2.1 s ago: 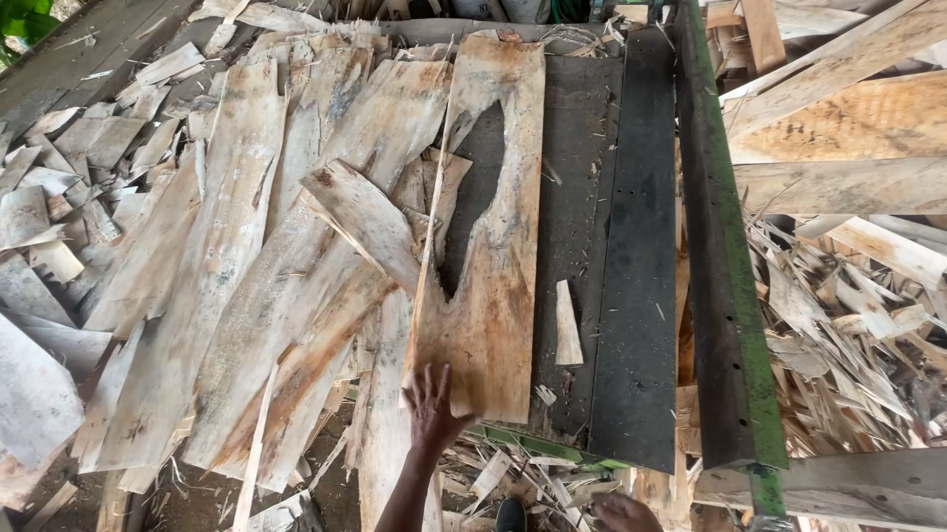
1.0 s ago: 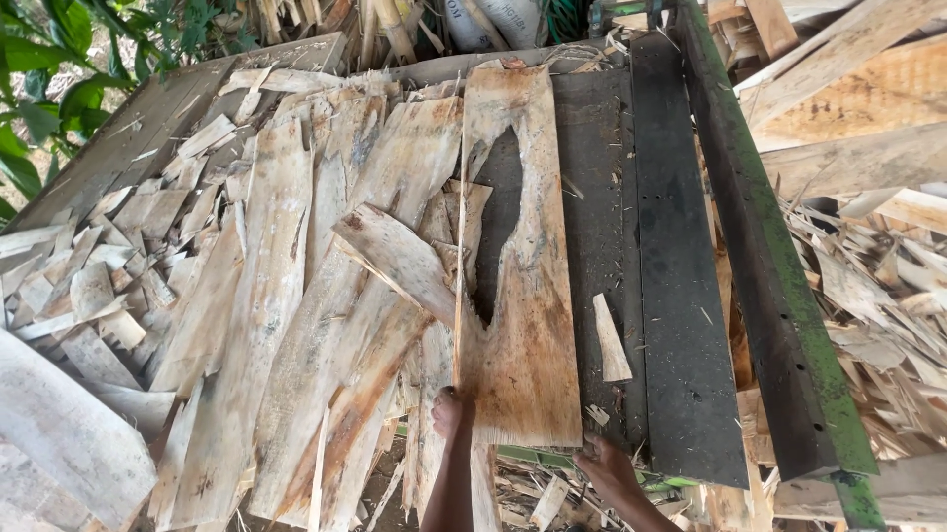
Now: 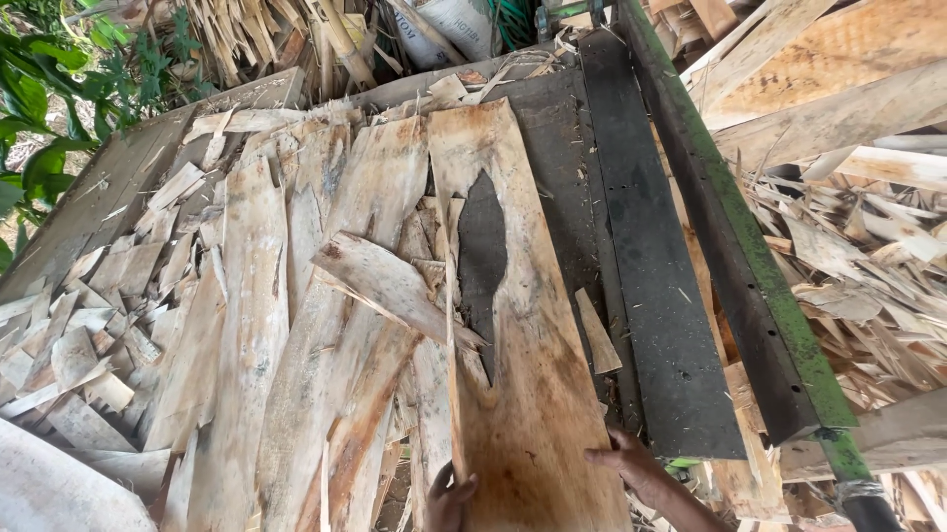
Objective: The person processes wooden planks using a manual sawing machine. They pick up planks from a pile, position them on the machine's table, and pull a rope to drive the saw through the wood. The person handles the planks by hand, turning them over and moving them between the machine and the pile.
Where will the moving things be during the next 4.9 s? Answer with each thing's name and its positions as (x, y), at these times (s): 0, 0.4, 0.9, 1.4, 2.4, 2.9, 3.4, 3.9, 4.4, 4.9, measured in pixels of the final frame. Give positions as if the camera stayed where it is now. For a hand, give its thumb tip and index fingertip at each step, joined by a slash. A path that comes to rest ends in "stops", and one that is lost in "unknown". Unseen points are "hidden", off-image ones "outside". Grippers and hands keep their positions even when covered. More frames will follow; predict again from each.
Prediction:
long orange-stained veneer sheet: (521, 303) (541, 260) (608, 299) (616, 296) (652, 331) (670, 349) (682, 348) (686, 345) (684, 338) (681, 311)
green cutter blade arm with black handle: (732, 259) (732, 259) (732, 259) (732, 259) (763, 224) (744, 255) (739, 270) (772, 275) (770, 269) (732, 255)
left hand: (474, 477)/(465, 457) (577, 433)/(571, 421) (577, 402)/(593, 392) (606, 436)/(597, 407) unknown
right hand: (585, 448)/(604, 429) (605, 417)/(616, 380) (577, 451)/(582, 435) outside/(802, 519) (856, 522)/(861, 468) outside/(842, 486) (828, 520)/(829, 471) (844, 528)/(848, 479) (851, 519)/(854, 478) (831, 519)/(836, 475)

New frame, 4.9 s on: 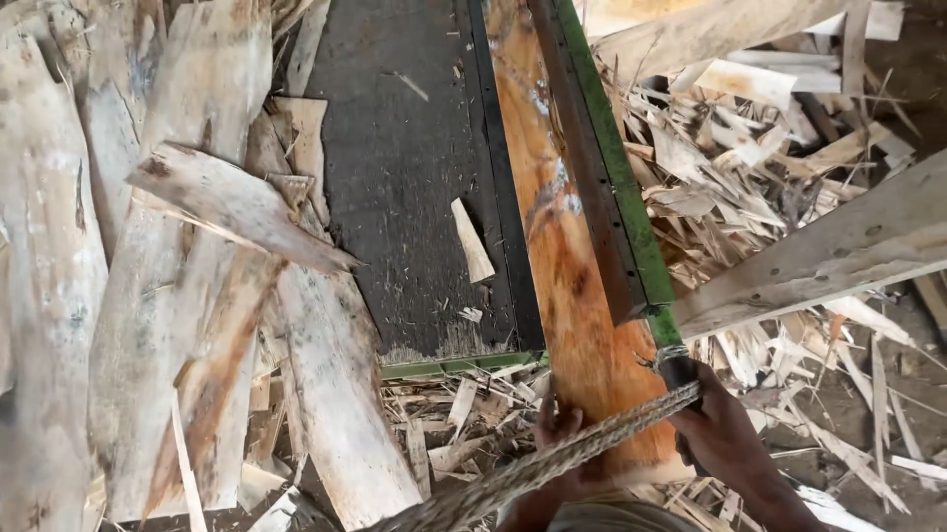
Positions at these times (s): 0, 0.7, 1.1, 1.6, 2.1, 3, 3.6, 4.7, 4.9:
long orange-stained veneer sheet: (567, 229) (529, 169) (520, 182) (526, 178) (507, 188) (502, 177) (490, 168) outside outside
forked veneer piece: hidden hidden hidden hidden hidden hidden (615, 314) (646, 240) (655, 219)
green cutter blade arm with black handle: (610, 170) (579, 168) (564, 177) (572, 187) (585, 171) (600, 148) stops
braided rope: (540, 464) (500, 470) (493, 464) (492, 457) (357, 468) (286, 464) stops
left hand: (581, 409)/(561, 377) (553, 293)/(529, 266) (548, 295)/(523, 271) (552, 294)/(530, 269) (520, 342)/(515, 333) (508, 356)/(500, 354) (493, 320)/(494, 317) (147, 513)/(135, 511) (199, 459)/(150, 467)
right hand: (665, 398)/(673, 364) (642, 387)/(658, 358) (645, 381)/(656, 347) (631, 384)/(644, 359) (638, 405)/(656, 381) (583, 373)/(582, 369) (646, 408)/(647, 412) unknown

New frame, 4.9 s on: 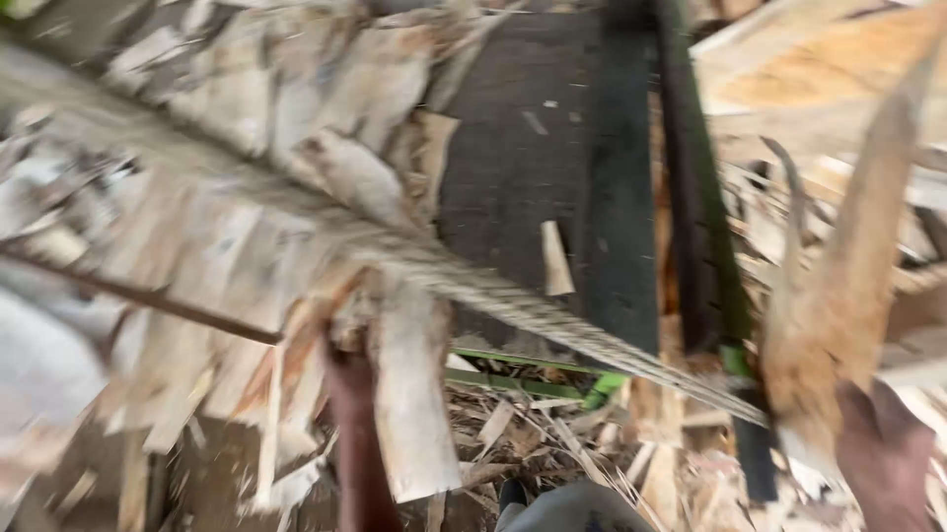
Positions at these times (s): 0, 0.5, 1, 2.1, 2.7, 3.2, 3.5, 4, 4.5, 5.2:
long orange-stained veneer sheet: (133, 293) (340, 166) stops
forked veneer piece: (836, 303) outside outside (520, 351) (444, 373) (485, 356) (541, 390) (578, 402) (566, 416) (558, 414)
left hand: (371, 330)/(341, 319) (770, 279)/(757, 245) outside (499, 326)/(501, 304) (420, 379)/(425, 358) (490, 327)/(506, 314) (579, 286)/(574, 273) (671, 205)/(656, 210) (580, 311)/(580, 313) (506, 437)/(515, 402)
right hand: (855, 388)/(863, 389) outside (905, 231)/(905, 239) (889, 364)/(890, 344) (595, 371)/(593, 362) (645, 400)/(666, 391) (654, 407)/(675, 395) (644, 443)/(657, 428) (703, 446)/(706, 436) (654, 445)/(663, 421)

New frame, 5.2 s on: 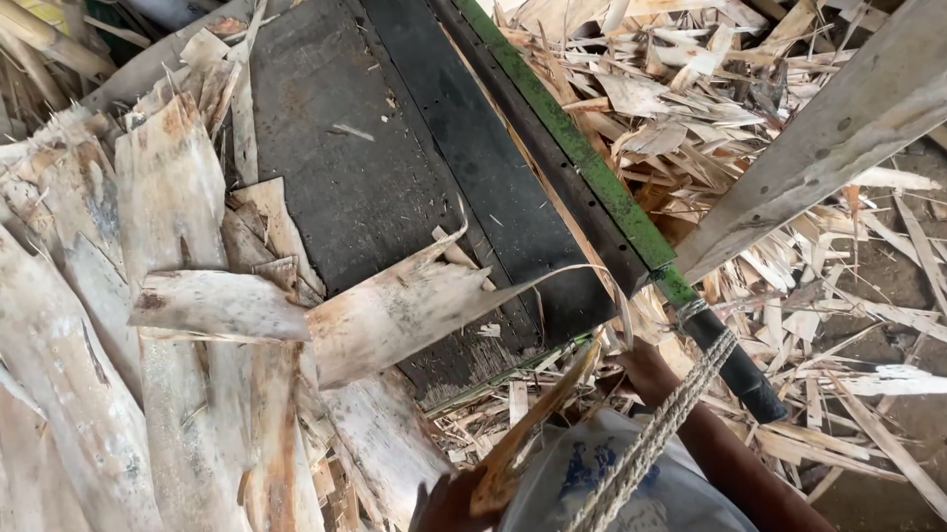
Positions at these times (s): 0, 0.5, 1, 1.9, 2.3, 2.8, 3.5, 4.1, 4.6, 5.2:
forked veneer piece: (525, 429) (478, 432) (453, 399) (411, 439) (299, 379) (254, 386) stops
short rectangular veneer piece: hidden hidden hidden (374, 264) (374, 264) (386, 270) (483, 254) (474, 247) (467, 244) (473, 298)
green cutter blade arm with black handle: (570, 148) (570, 148) (560, 159) (561, 150) (575, 155) (562, 148) (542, 146) (532, 157) (525, 168) (557, 171)
braided rope: (656, 432) (656, 432) (656, 432) (640, 443) (651, 421) (651, 421) (651, 421) (646, 426) (593, 430) (587, 489)
left hand: (500, 500)/(484, 455) (443, 464)/(442, 463) (426, 378)/(415, 377) (343, 474)/(342, 474) (258, 413)/(244, 405) (390, 296)/(402, 297) (484, 280)/(474, 286) (482, 271)/(474, 278) (482, 267)/(476, 274) (453, 325)/(446, 321)
right hand: (612, 388)/(603, 360) (697, 334)/(678, 307) (705, 373)/(698, 334) (699, 350)/(693, 328) (690, 351)/(705, 333) (692, 354)/(707, 330) (679, 361)/(691, 317) (683, 353)/(683, 318) (657, 360)/(661, 333) (699, 354)/(694, 326)

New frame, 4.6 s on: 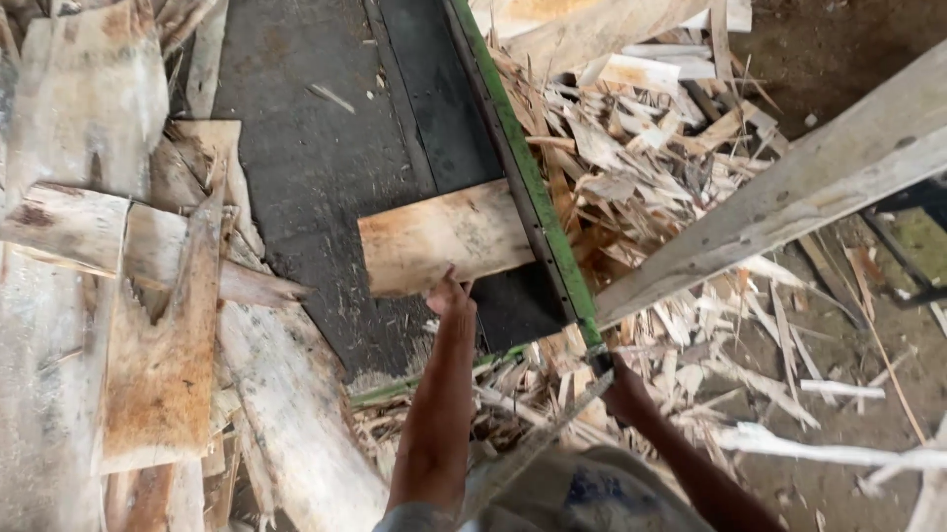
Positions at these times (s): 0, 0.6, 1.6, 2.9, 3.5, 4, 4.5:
short rectangular veneer piece: (444, 239) (441, 303) (490, 227) (477, 203) (435, 224) (425, 234) (493, 215)
green cutter blade arm with black handle: (521, 177) (562, 185) (554, 178) (542, 177) (548, 175) (550, 165) (565, 169)
braided rope: (536, 446) (527, 504) (594, 466) (562, 449) (575, 453) (587, 454) (587, 454)
left hand: (452, 265)/(444, 271) (412, 318)/(403, 313) (460, 273)/(453, 251) (467, 280)/(450, 264) (401, 284)/(372, 264) (494, 275)/(455, 254) (447, 269)/(455, 267)
right hand: (602, 388)/(609, 362) (651, 389)/(647, 362) (635, 390)/(648, 358) (607, 375)/(622, 358) (616, 382)/(628, 366) (618, 383)/(636, 367) (630, 384)/(645, 363)

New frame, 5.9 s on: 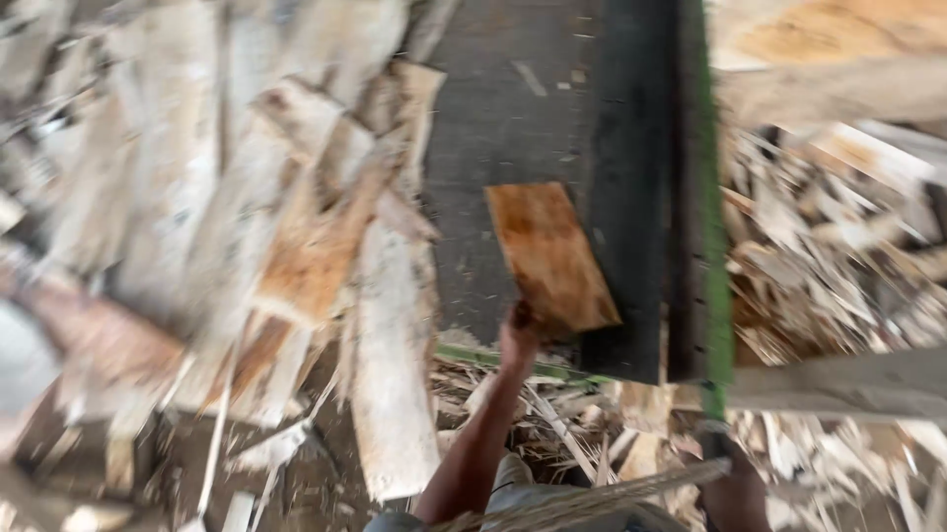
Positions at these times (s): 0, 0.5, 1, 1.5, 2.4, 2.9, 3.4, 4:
forked veneer piece: (315, 244) (315, 244) (315, 244) (315, 244) (372, 200) (562, 255) (637, 252) (636, 257)
short rectangular veneer piece: (550, 259) (340, 202) outside outside outside hidden hidden hidden
green cutter blade arm with black handle: (703, 207) hidden hidden hidden (735, 208) (726, 206) (716, 205) (737, 191)
braided rope: (584, 499) (343, 418) (343, 418) (343, 418) (343, 418) (343, 418) (609, 471) (636, 458)
left hand: (531, 312)/(534, 301) (458, 358)/(451, 339) (386, 373)/(379, 370) (336, 341)/(309, 354) (314, 293)/(306, 289) (478, 287)/(466, 267) (557, 263)/(546, 248) (567, 266)/(554, 253)

